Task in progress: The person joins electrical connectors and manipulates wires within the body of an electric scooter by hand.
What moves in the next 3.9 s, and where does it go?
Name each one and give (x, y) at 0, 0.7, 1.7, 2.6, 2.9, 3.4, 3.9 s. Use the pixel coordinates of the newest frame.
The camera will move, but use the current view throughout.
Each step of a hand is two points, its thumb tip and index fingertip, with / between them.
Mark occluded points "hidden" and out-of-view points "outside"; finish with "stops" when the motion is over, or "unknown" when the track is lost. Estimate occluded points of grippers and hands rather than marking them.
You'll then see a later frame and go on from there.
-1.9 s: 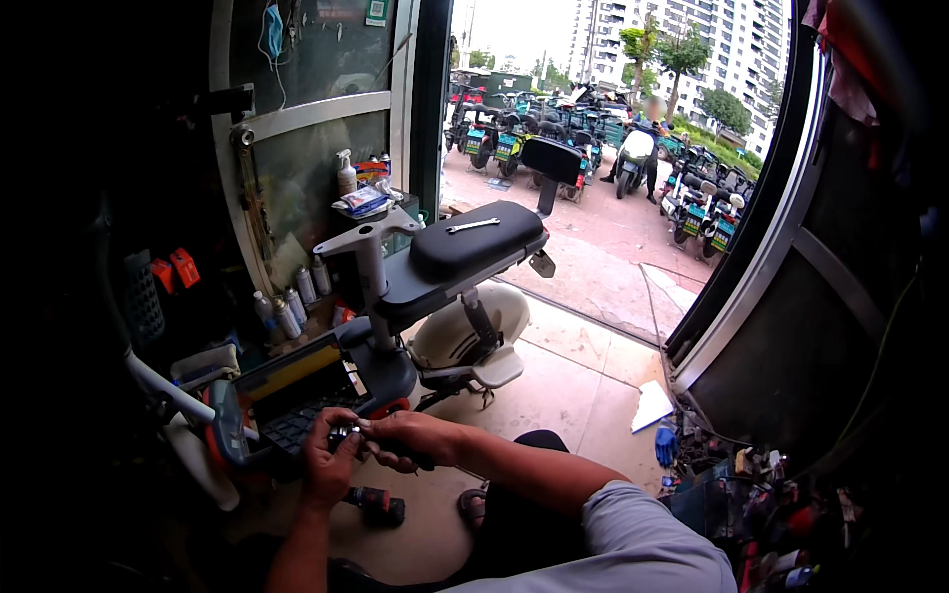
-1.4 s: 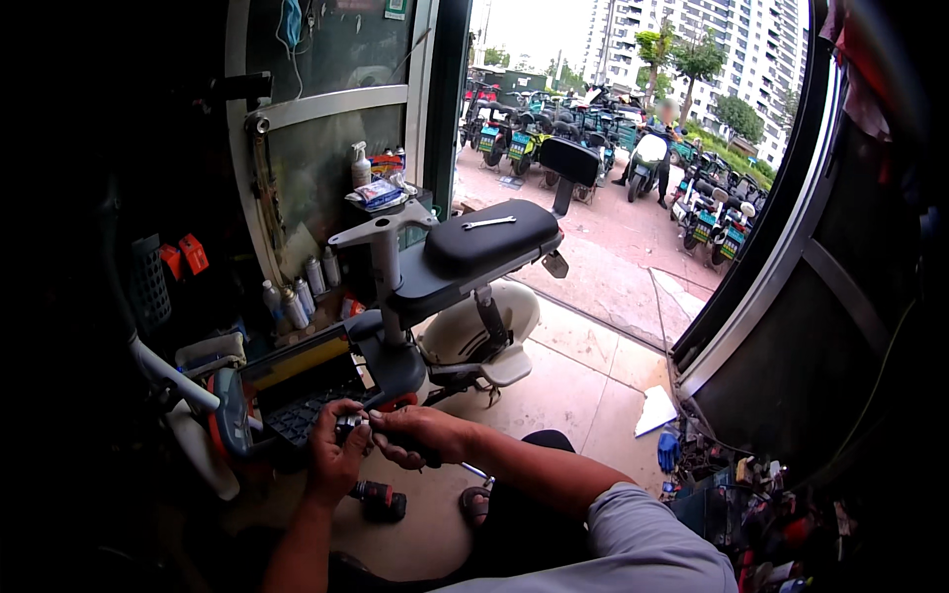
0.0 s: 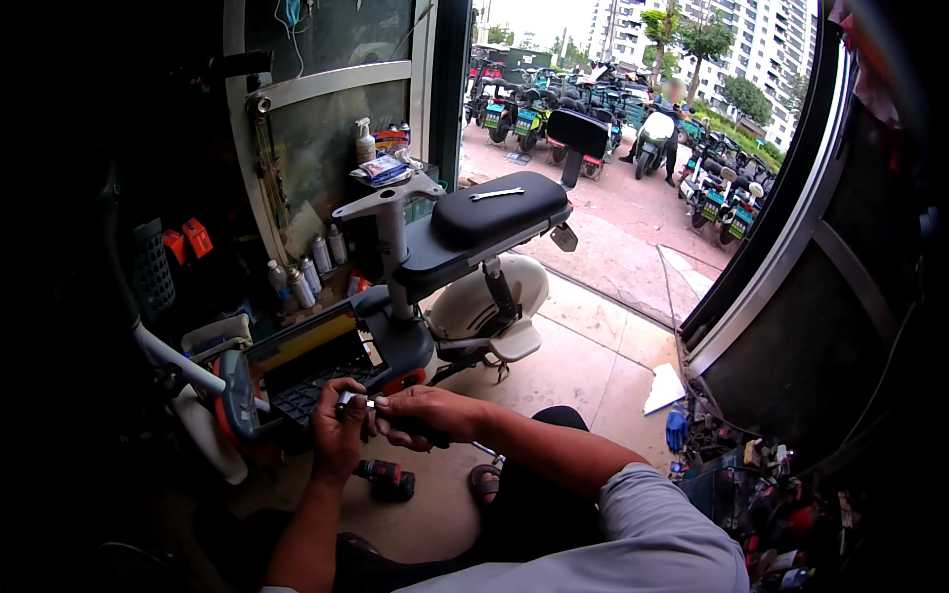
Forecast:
black-handled socket ratchet wrench: (408, 423) (407, 421) (404, 402) (400, 416) (396, 413) (395, 415) (402, 405)
left hand: (361, 398)/(360, 389) (359, 400)/(360, 388) (351, 385)/(363, 394) (345, 384)/(358, 398) (347, 385)/(359, 401) (350, 385)/(359, 398) (362, 392)/(359, 375)
right hand: (384, 398)/(386, 432) (384, 395)/(384, 429) (387, 398)/(388, 387) (377, 396)/(380, 417) (377, 400)/(381, 410) (375, 392)/(382, 424) (384, 372)/(386, 413)

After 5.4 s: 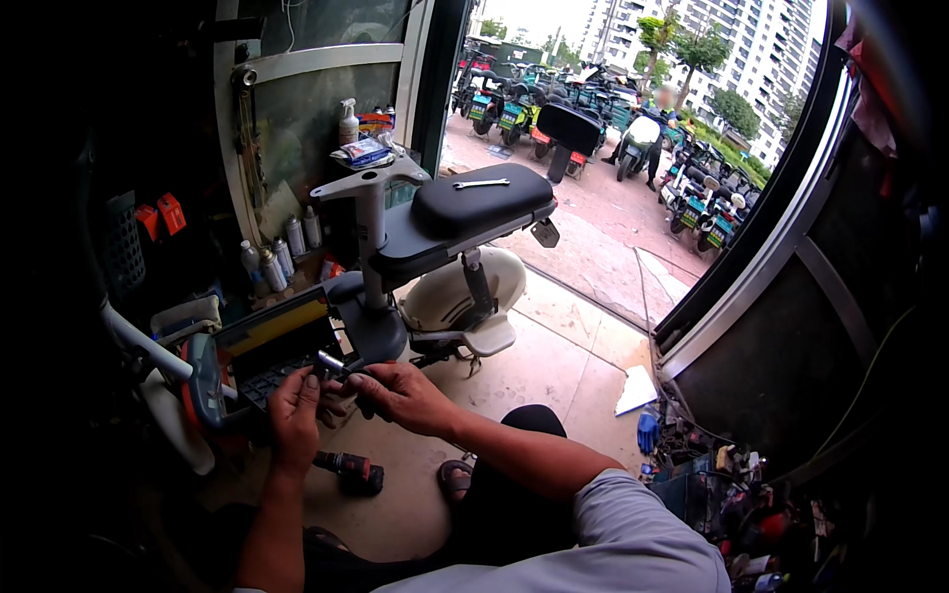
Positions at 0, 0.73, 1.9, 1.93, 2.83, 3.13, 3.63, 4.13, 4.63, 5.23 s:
black-handled socket ratchet wrench: (363, 390) (363, 388) (364, 387) (364, 386) (365, 388) (372, 390) (373, 401) stops
left hand: (314, 377)/(328, 373) (321, 379)/(325, 381) (312, 373)/(332, 389) (313, 373)/(334, 389) (327, 386)/(327, 388) (340, 395)/(322, 368) (347, 402)/(331, 382) (336, 393)/(336, 391) (320, 378)/(334, 394) (340, 387)/(336, 388)
right hand: (355, 377)/(356, 400) (356, 377)/(360, 400) (358, 368)/(357, 398) (360, 367)/(358, 398) (362, 362)/(360, 396) (366, 360)/(367, 398) (356, 365)/(365, 413) (351, 378)/(357, 409) (349, 393)/(353, 390) (355, 377)/(369, 409)

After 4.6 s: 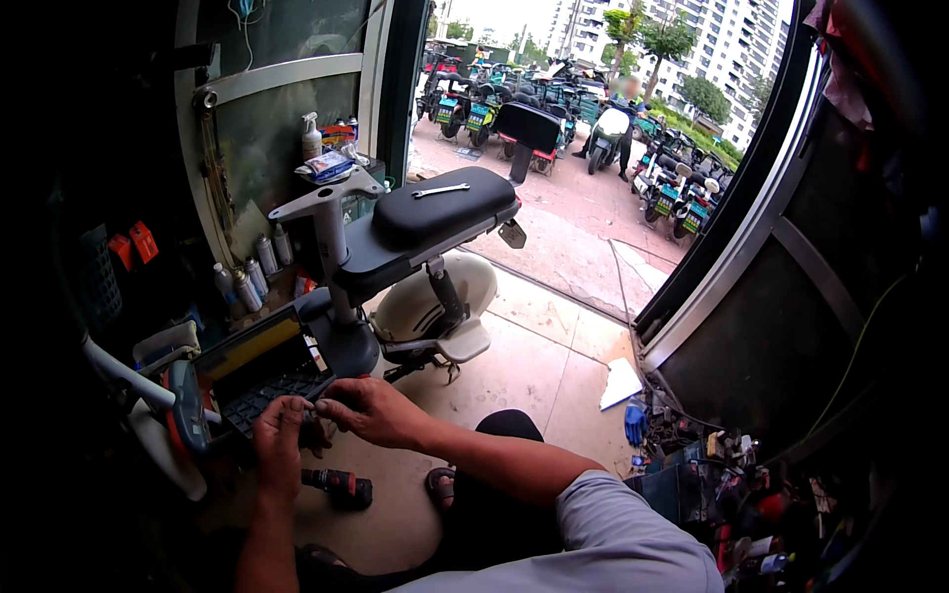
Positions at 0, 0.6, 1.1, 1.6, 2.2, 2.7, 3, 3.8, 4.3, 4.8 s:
black-handled socket ratchet wrench: (348, 415) (347, 420) (346, 413) (345, 421) (347, 432) (338, 443) (339, 444) (341, 440) (343, 439) (358, 419)
left hand: (292, 398)/(307, 412) (312, 405)/(309, 406) (309, 404)/(307, 405) (295, 394)/(302, 406) (296, 394)/(304, 404) (291, 394)/(300, 407) (295, 395)/(304, 401) (295, 401)/(302, 398) (293, 397)/(299, 389) (305, 404)/(296, 377)
right hand: (322, 410)/(326, 406) (325, 394)/(342, 425) (324, 410)/(321, 401) (324, 416)/(329, 412) (323, 409)/(335, 441) (313, 419)/(329, 457) (313, 417)/(335, 457) (314, 437)/(326, 441) (318, 408)/(327, 448) (338, 376)/(323, 411)

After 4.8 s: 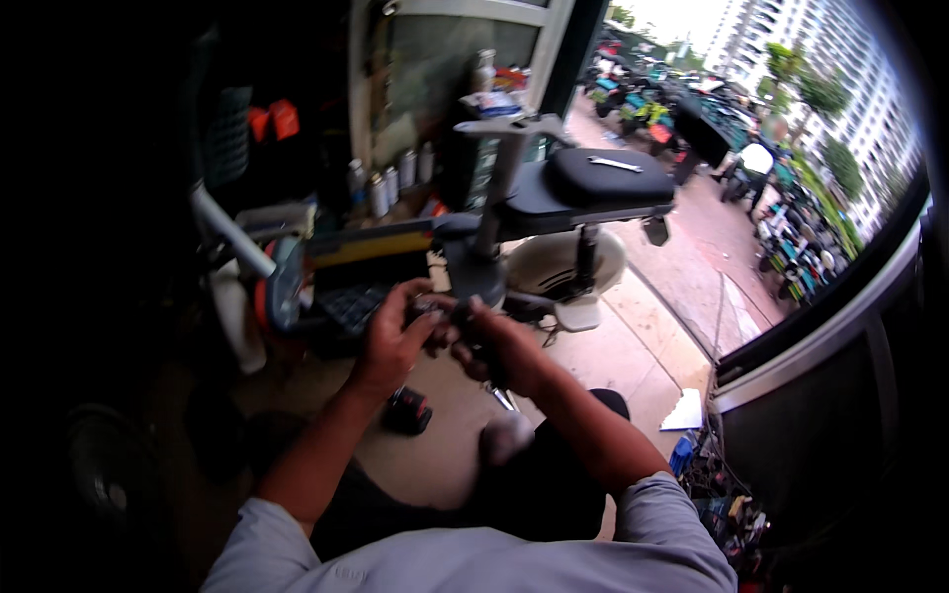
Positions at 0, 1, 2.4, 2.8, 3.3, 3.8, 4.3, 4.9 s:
left hand: (432, 316)/(431, 287) (426, 312)/(429, 296) (415, 300)/(421, 315) (421, 306)/(427, 313) (410, 311)/(417, 321) (419, 309)/(429, 327) (432, 319)/(434, 312) (434, 329)/(435, 317)
right hand: (478, 299)/(447, 328) (457, 324)/(450, 328) (448, 330)/(442, 304) (447, 332)/(443, 306) (445, 335)/(438, 306) (447, 340)/(443, 308) (454, 321)/(450, 329) (458, 305)/(453, 346)

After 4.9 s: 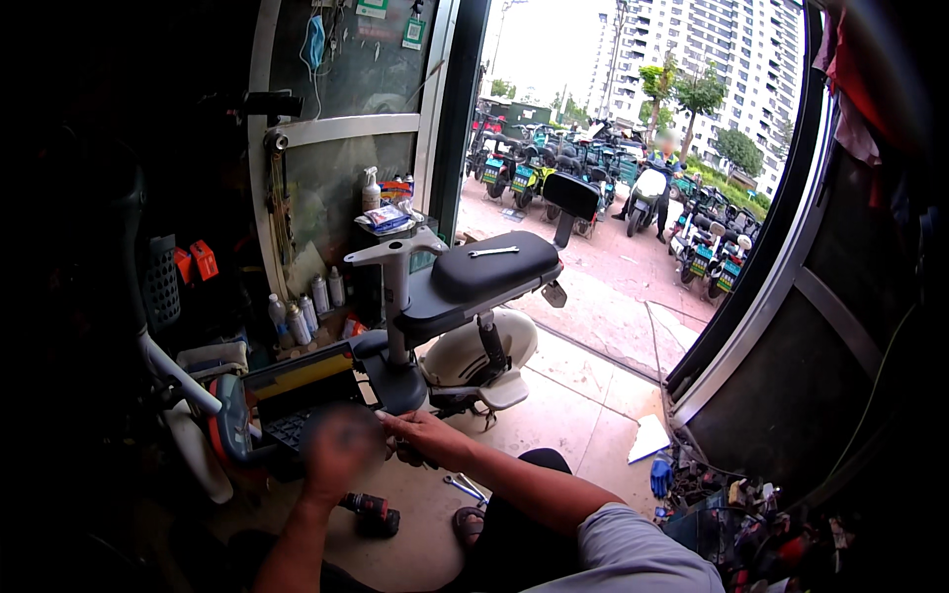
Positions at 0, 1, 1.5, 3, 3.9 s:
left hand: (368, 435)/(366, 425) (353, 421)/(358, 435) (353, 423)/(358, 434) (349, 419)/(368, 415) (361, 435)/(369, 424)
right hand: (382, 412)/(388, 446) (378, 445)/(371, 421) (377, 448)/(372, 430) (378, 438)/(374, 425) (382, 456)/(382, 437)

